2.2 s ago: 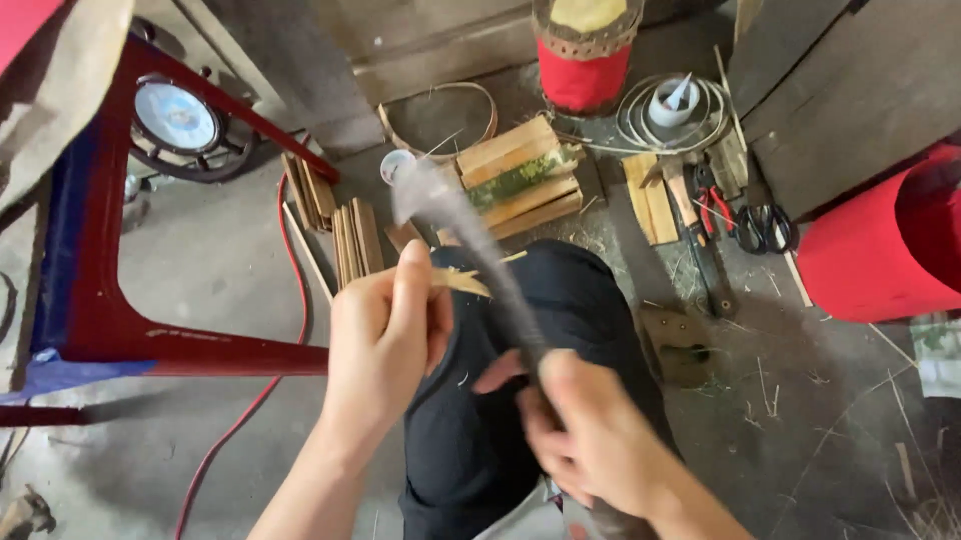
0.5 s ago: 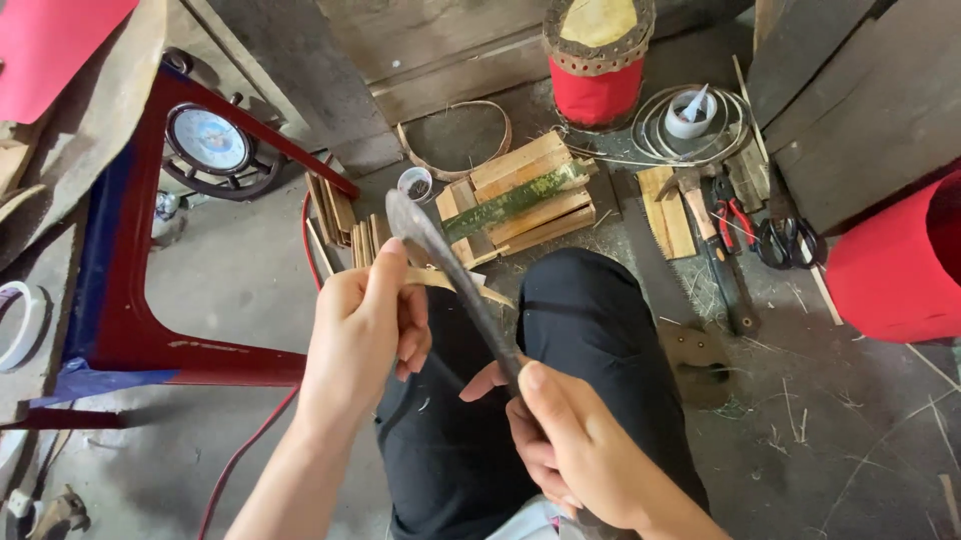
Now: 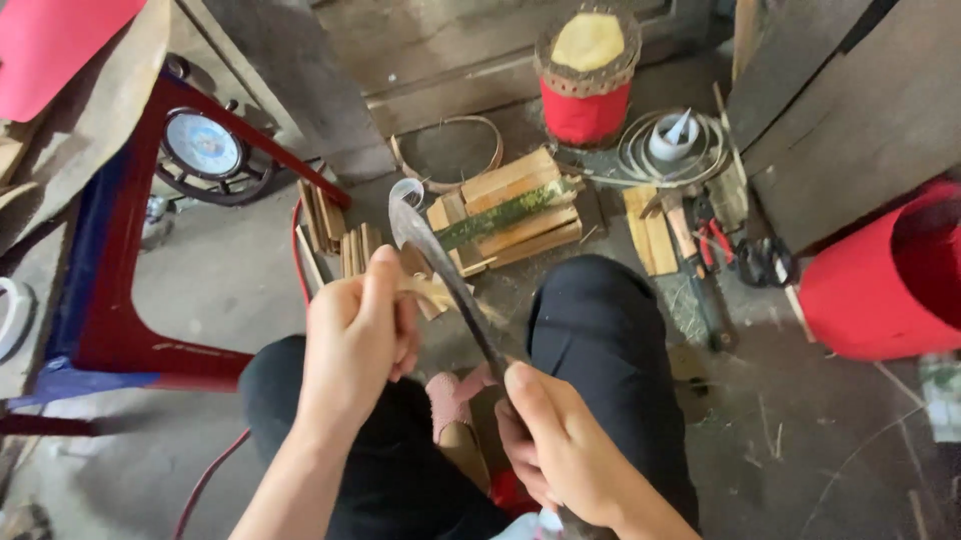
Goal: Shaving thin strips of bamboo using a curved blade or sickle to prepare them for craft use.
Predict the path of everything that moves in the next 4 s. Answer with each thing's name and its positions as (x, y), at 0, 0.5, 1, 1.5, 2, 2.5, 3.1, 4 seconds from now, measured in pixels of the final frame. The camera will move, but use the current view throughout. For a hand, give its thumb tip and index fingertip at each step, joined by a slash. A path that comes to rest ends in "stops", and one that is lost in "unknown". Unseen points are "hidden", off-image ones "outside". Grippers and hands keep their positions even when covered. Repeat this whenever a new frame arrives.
curved sickle: (475, 322) (454, 328) (515, 297) (536, 308) (506, 332) (483, 334) (473, 350) (506, 330)
long pale bamboo strip: (428, 288) (421, 301) (413, 293) (412, 295) (383, 296) (409, 299) (388, 272) (371, 289)
left hand: (394, 253)/(402, 352) (388, 253)/(401, 358) (378, 252)/(389, 364) (384, 280)/(346, 348) (319, 275)/(308, 302) (355, 243)/(364, 278) (367, 236)/(330, 269) (306, 260)/(303, 324)
right hand: (519, 368)/(496, 420) (495, 368)/(451, 397) (546, 359)/(475, 390) (561, 336)/(502, 348) (526, 355)/(478, 352) (507, 365)/(463, 375) (497, 381)/(456, 390) (527, 358)/(474, 362)

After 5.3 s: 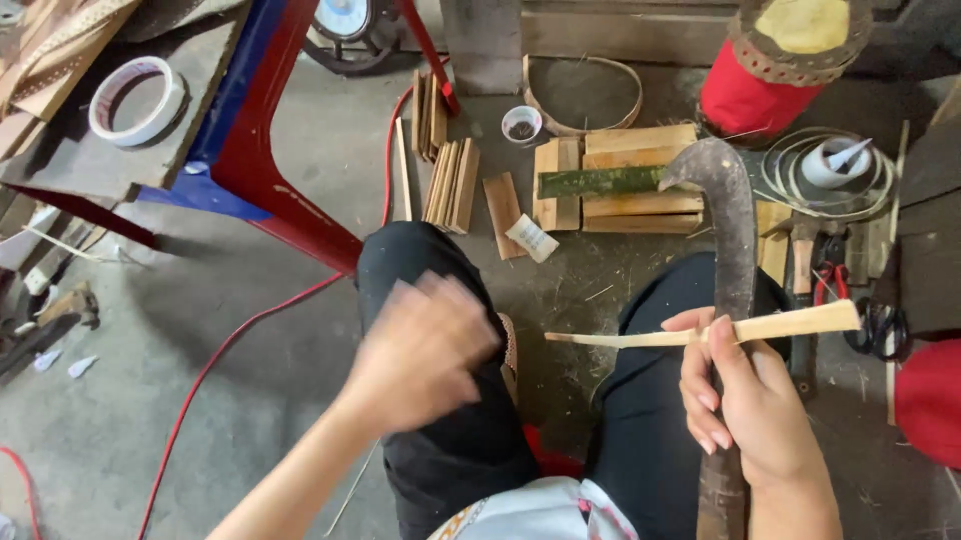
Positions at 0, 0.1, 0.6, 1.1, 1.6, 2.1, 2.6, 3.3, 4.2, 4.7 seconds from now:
curved sickle: (733, 285) (742, 289) (856, 317) outside (854, 320) (513, 309) (528, 332) (535, 385) (489, 431) (470, 441)
long pale bamboo strip: (698, 334) (707, 337) (808, 371) (671, 142) (532, 284) (495, 277) (554, 292) (570, 339) (566, 384) (554, 386)
left hand: (451, 352)/(452, 303) (454, 361)/(463, 319) (650, 377)/(644, 319) (638, 180)/(642, 177) (517, 314)/(532, 313) (480, 304)/(504, 295) (517, 332)/(540, 334) (530, 390)/(526, 404) (479, 422)/(471, 441) (462, 423)/(463, 446)
right hand: (717, 315)/(665, 346) (723, 317)/(670, 351) (832, 355)/(738, 359) outside (865, 431)/(706, 355) (534, 349)/(513, 341) (536, 365)/(536, 392) (549, 427)/(541, 435) (516, 481)/(523, 469) (533, 497)/(540, 479)

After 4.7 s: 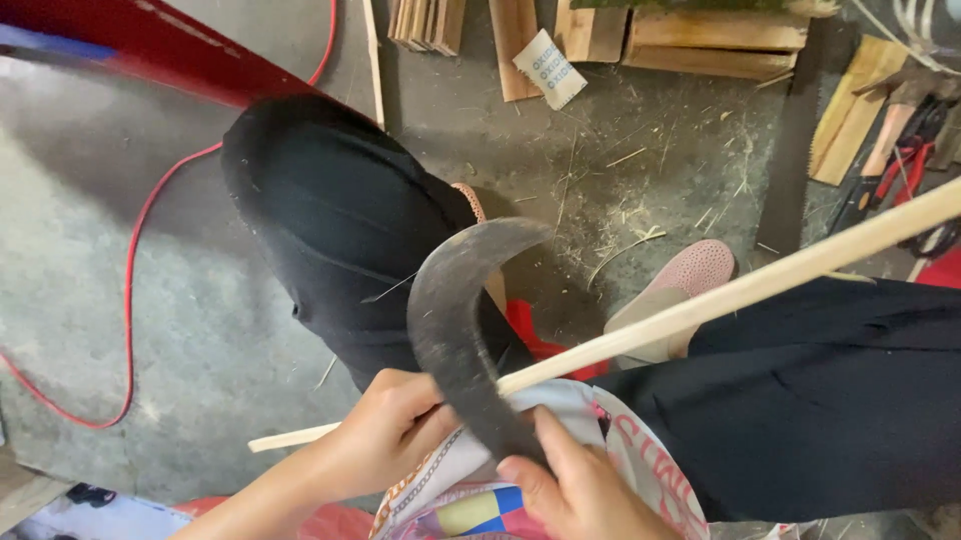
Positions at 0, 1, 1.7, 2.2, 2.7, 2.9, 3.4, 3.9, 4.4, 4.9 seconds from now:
curved sickle: (463, 378) (498, 321) (492, 326) outside (481, 329) (479, 297) (547, 253) (556, 270) (510, 309) (748, 235)
long pale bamboo strip: (578, 357) (598, 277) (610, 281) (465, 304) (510, 210) (542, 240) (586, 262) (650, 279) (612, 315) (377, 316)
left hand: (458, 403)/(459, 425) (480, 333)/(467, 368) (460, 351)/(456, 378) (383, 351)/(401, 380) (461, 251)/(459, 281) (484, 283)/(506, 295) (476, 312)/(489, 336) (539, 307)/(516, 353) (502, 349)/(493, 375) (390, 314)/(412, 333)
right hand: (535, 453)/(539, 420) (534, 415)/(504, 393) (535, 428)/(527, 419) outside/(954, 270) (555, 456)/(515, 399) (530, 401)/(513, 388) (580, 376)/(584, 250) (583, 388)/(580, 270) (550, 432)/(537, 364) (720, 324)/(698, 283)

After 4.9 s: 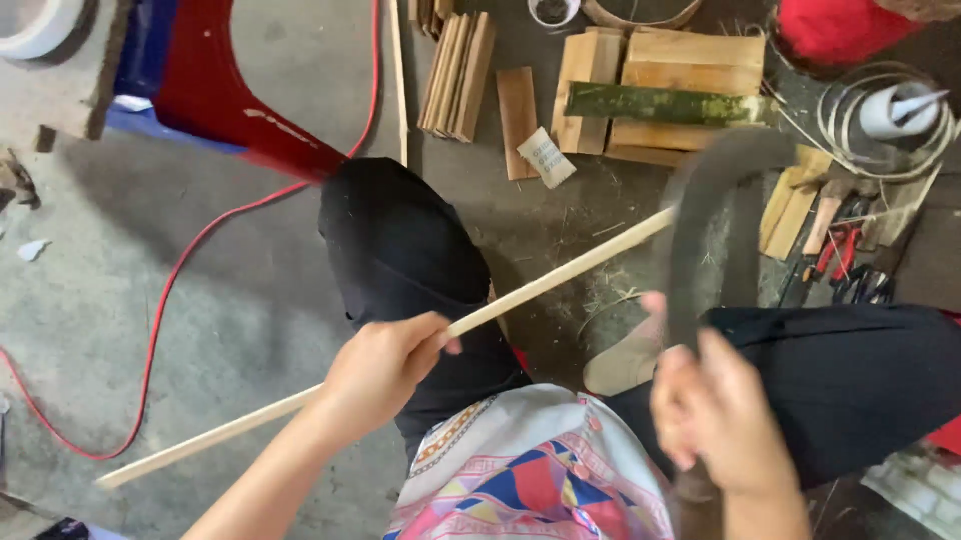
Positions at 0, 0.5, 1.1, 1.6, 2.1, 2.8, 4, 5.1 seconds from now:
curved sickle: (688, 293) (511, 320) (540, 309) (543, 307) (576, 301) (675, 304) (578, 308) (523, 325)
long pale bamboo strip: (420, 342) (532, 289) (571, 299) (571, 294) (577, 301) (619, 303) (619, 259) (607, 293)
left hand: (431, 341)/(446, 357) (486, 320)/(491, 350) (525, 322)/(520, 356) (537, 333)/(553, 321) (548, 336)/(527, 345) (537, 346)/(539, 317) (547, 307)/(564, 313) (510, 341)/(511, 368)
right hand: (670, 353)/(658, 326) (536, 392)/(527, 331) (560, 390)/(553, 325) (560, 384)/(557, 320) (587, 377)/(591, 309) (674, 363)/(672, 288) (594, 392)/(594, 306) (545, 409)/(539, 362)

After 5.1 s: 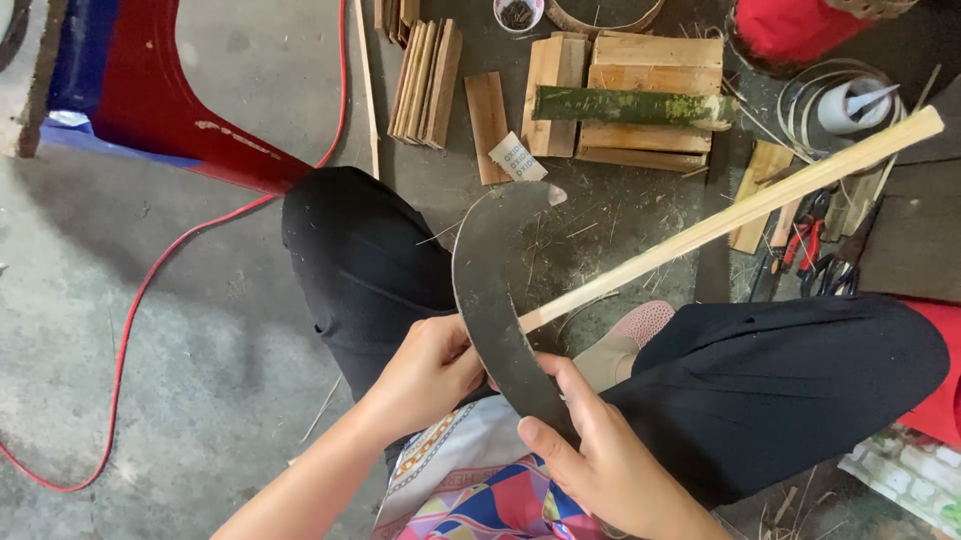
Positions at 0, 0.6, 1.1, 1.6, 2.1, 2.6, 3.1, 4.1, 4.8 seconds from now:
curved sickle: (495, 333) (535, 332) (591, 325) (529, 328) (505, 336) (483, 353) (466, 362) (484, 347) (502, 342)
long pale bamboo strip: (578, 297) (451, 311) (434, 296) (561, 297) (595, 306) (606, 321) (581, 365) (557, 298) (592, 308)
left hand: (484, 350)/(485, 377) (464, 314)/(458, 308) (452, 289)/(439, 299) (512, 322)/(509, 335) (506, 349)/(508, 370) (500, 363)/(536, 375) (483, 375)/(497, 394) (466, 347)/(466, 364) (493, 354)/(485, 389)
right hand: (520, 418)/(514, 370) (541, 421)/(501, 362) (582, 376)/(540, 318) (554, 378)/(521, 351) (526, 403)/(519, 396) (520, 430)/(505, 419) (504, 449)/(494, 445) (513, 423)/(494, 420) (534, 422)/(512, 423)

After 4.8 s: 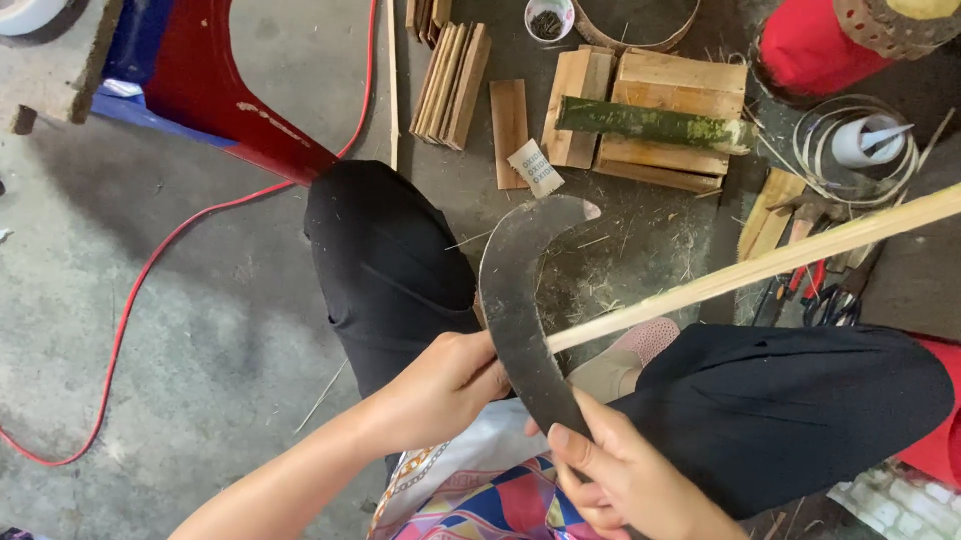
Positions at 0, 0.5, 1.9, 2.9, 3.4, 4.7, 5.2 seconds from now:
curved sickle: (520, 348) (481, 375) (546, 353) (542, 356) (594, 357) (514, 349) (800, 302)
long pale bamboo strip: (616, 321) (603, 375) (620, 324) (636, 348) (544, 378) (619, 341) (487, 333)
left hand: (513, 359)/(503, 393) (489, 388)/(501, 416) (524, 358)/(538, 375) (544, 372)/(540, 398) (470, 402)/(453, 420) (504, 375)/(493, 399) (447, 362)/(451, 388)
right hand: (548, 430)/(523, 429) (516, 463)/(502, 464) (558, 431)/(531, 404) (566, 436)/(562, 349) (604, 420)/(592, 397) (541, 436)/(526, 365) (774, 373)/(758, 297)

